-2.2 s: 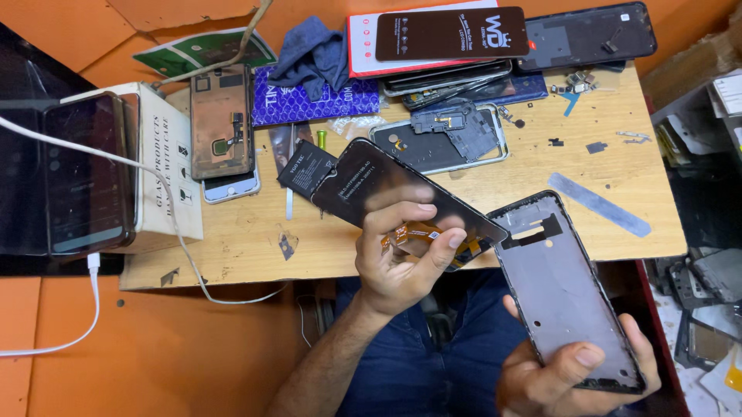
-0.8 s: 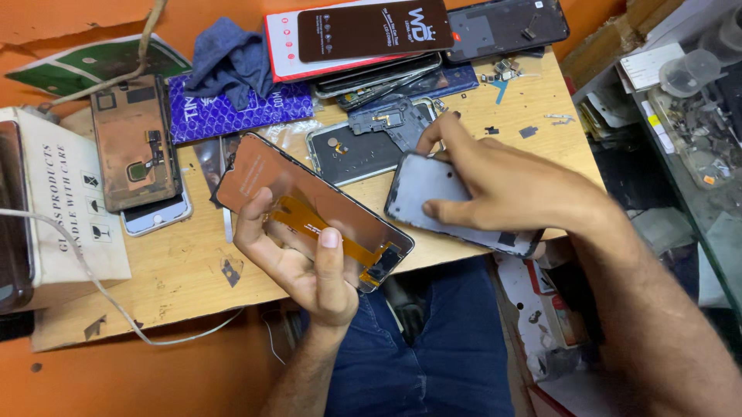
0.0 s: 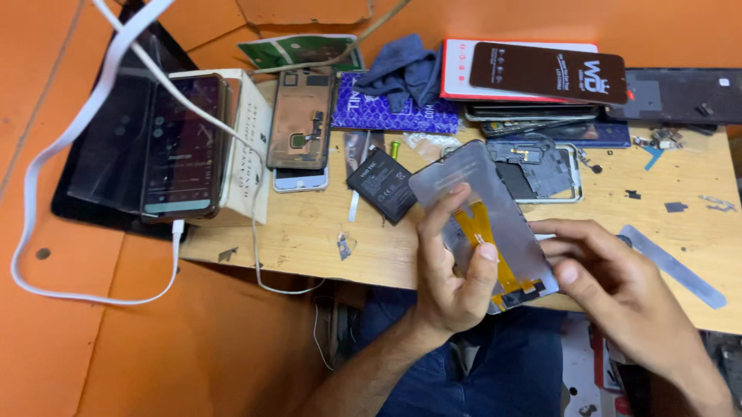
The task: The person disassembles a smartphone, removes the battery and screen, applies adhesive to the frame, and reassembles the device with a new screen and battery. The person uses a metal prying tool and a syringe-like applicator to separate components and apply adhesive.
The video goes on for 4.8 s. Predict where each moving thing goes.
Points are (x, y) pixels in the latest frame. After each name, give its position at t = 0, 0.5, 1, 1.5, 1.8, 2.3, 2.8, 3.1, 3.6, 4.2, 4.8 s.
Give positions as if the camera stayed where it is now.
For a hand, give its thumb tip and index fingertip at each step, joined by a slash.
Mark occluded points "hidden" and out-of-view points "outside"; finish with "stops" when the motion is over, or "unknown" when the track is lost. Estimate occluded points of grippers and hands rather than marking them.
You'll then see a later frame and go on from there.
old phone screen with copper back and orange flex cable: (482, 226) (346, 155) (301, 129) stops
new phone screen with WD logo film and red pull tab: (548, 73) (548, 73) (548, 73) (548, 73) (548, 73) (548, 73) (555, 66) (551, 71) (706, 139) (700, 224) outside
left hand: (484, 249)/(454, 196) (365, 338)/(351, 307) (374, 326)/(376, 312) (550, 223)/(542, 210) (564, 181)/(559, 173) (476, 65)/(486, 63) (495, 84)/(501, 73) (506, 106)/(504, 57) (543, 130)/(535, 80) (573, 179)/(582, 182) (592, 231)/(576, 224)
right hand: (544, 271)/(532, 230) (369, 182)/(368, 151) (534, 265)/(527, 252) (690, 245)/(693, 235) (670, 242)/(677, 233) (626, 152)/(646, 117) (638, 102)/(637, 72) (651, 98)/(650, 82) outside (642, 294)/(741, 185) outside

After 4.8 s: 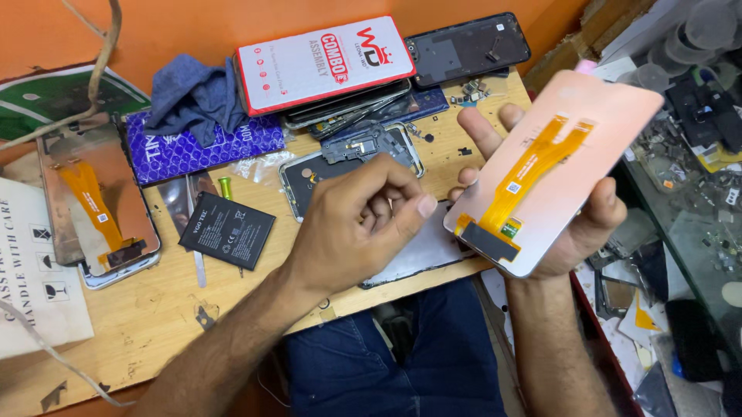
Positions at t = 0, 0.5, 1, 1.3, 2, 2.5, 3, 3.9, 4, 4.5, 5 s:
phone midframe with grey metal plate and black rim: (420, 250) (420, 250) (420, 250) (420, 250) (420, 250) (420, 250) (395, 240) (363, 256) (364, 257) (363, 260) (374, 261)
new phone screen with WD logo film and red pull tab: (552, 171) (520, 164) (523, 163) (523, 167) (598, 189) (646, 233) (629, 233) (614, 210) (611, 205) (628, 198) (585, 200)
left hand: (429, 211)/(416, 207) (456, 257)/(479, 221) (461, 271)/(470, 240) (461, 269)/(473, 240) (393, 268)/(380, 193) (375, 295)/(354, 222) (398, 297)/(350, 186) (280, 278)/(309, 190) (281, 278)/(310, 192) (274, 277)/(312, 192) (300, 281)/(318, 192)
right hand: (610, 193)/(529, 111) (555, 186)/(497, 106) (562, 186)/(506, 108) (566, 184)/(515, 98) (679, 196)/(592, 146) (685, 278)/(615, 207) (641, 293)/(600, 206) (568, 294)/(584, 200) (571, 291)/(586, 194) (587, 289)/(596, 193) (547, 295)/(557, 201)

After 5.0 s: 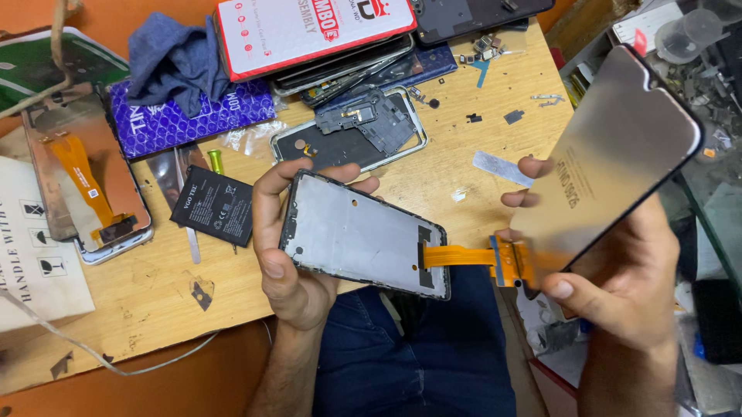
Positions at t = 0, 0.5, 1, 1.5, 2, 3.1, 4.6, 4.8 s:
phone midframe with grey metal plate and black rim: (364, 236) (367, 232) (370, 233) (369, 227) (377, 225) (372, 226) (362, 241) (365, 256)
new phone screen with WD logo film and red pull tab: (603, 168) (568, 176) (596, 173) (604, 188) (592, 196) (598, 192) (401, 221) (379, 233)
left hand: (274, 259)/(304, 162) (265, 253)/(303, 158) (256, 235)/(308, 158) (245, 227)/(304, 156) (261, 202)/(314, 149) (254, 197)/(315, 149) (291, 241)/(331, 160) (296, 248)/(336, 163)
right hand: (551, 275)/(571, 170) (504, 265)/(554, 165) (509, 259)/(577, 165) (515, 271)/(582, 184) (520, 253)/(590, 174) (519, 267)/(593, 180) (439, 313)/(434, 211) (426, 320)/(412, 226)

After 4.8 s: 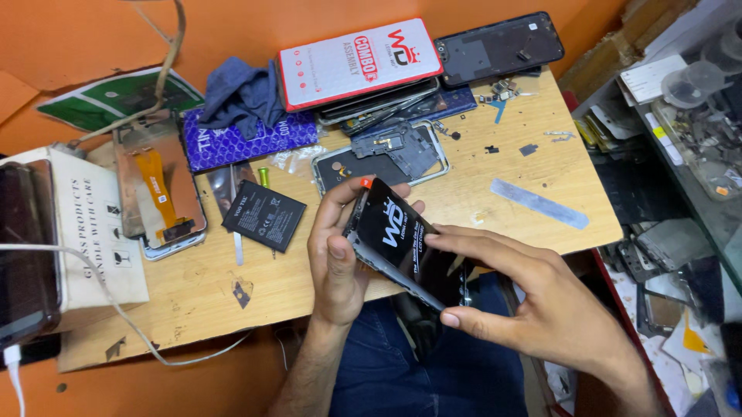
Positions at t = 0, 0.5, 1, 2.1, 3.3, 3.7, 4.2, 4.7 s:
phone midframe with grey metal plate and black rim: (392, 264) (395, 261) hidden (423, 290) (500, 278) (464, 217) (456, 198) (456, 202)
new phone screen with WD logo film and red pull tab: (406, 243) (404, 249) (424, 254) (417, 314) (500, 278) (464, 217) (456, 198) (456, 202)
left hand: (337, 248)/(370, 182) (330, 240)/(371, 177) (333, 235)/(374, 164) (385, 310)/(362, 239) (460, 313)/(483, 308) (459, 182)/(478, 139) (442, 173)/(458, 141) (443, 174)/(460, 142)
right hand: (445, 325)/(435, 239) (434, 333)/(420, 252) (444, 320)/(429, 252) (491, 329)/(491, 298) (540, 209)/(521, 201) (492, 160)/(495, 136) (480, 168)/(488, 147) (478, 175)/(488, 151)

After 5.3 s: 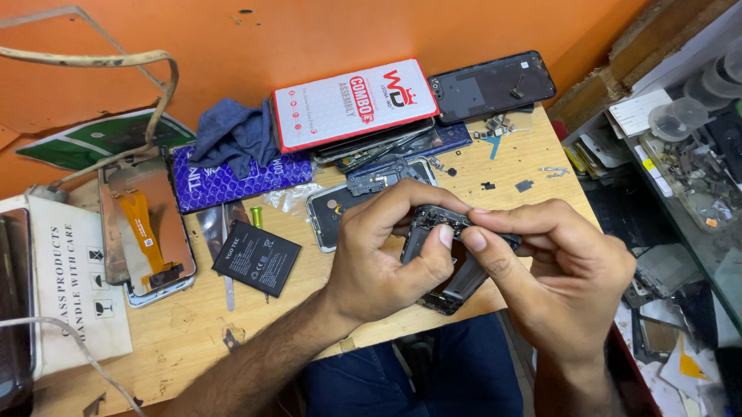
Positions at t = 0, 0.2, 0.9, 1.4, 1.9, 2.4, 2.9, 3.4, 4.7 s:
phone midframe with grey metal plate and black rim: (454, 259) (453, 257) (457, 274) (501, 237) (453, 207) (466, 230) (465, 234) (455, 241) (455, 243)
new phone screen with WD logo film and red pull tab: (459, 265) (458, 267) (457, 274) (501, 237) (453, 207) (466, 230) (465, 234) hidden hidden
left hand: (444, 231)/(452, 205) (446, 231)/(450, 207) (454, 245)/(466, 222) (418, 189)/(467, 198) (464, 223)/(444, 161) (469, 239)/(457, 178) (468, 234)/(459, 188) (459, 227)/(452, 199) (463, 235)/(448, 202)
right hand: (474, 233)/(486, 211) (472, 232)/(483, 211) (491, 237)/(501, 220) (600, 208)/(601, 203) (469, 281)/(511, 242) (490, 211)/(501, 190) (491, 213)/(499, 198) (477, 233)/(478, 216) (476, 224)/(512, 168)

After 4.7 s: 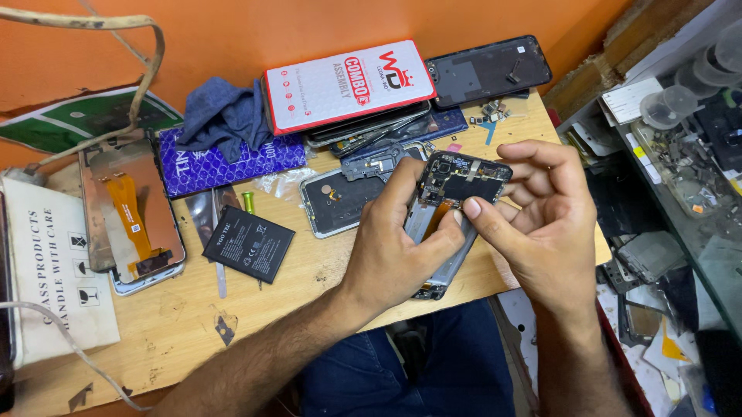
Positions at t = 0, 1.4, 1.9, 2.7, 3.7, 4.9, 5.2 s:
phone midframe with grey metal plate and black rim: (452, 225) (425, 281) (418, 298) (453, 331) (450, 340) (480, 230) (481, 233)
left hand: (461, 216)/(445, 183) (433, 250)/(481, 241) (432, 269)/(458, 295) (476, 321)/(512, 291) (471, 336)/(514, 297) (480, 251)/(466, 208) (479, 252)/(464, 212)
right hand: (473, 205)/(510, 148) (495, 265)/(504, 192) (481, 282)/(471, 248) (508, 338)/(501, 308) (504, 358)/(492, 324) (497, 245)/(512, 236) (500, 247)/(512, 242)

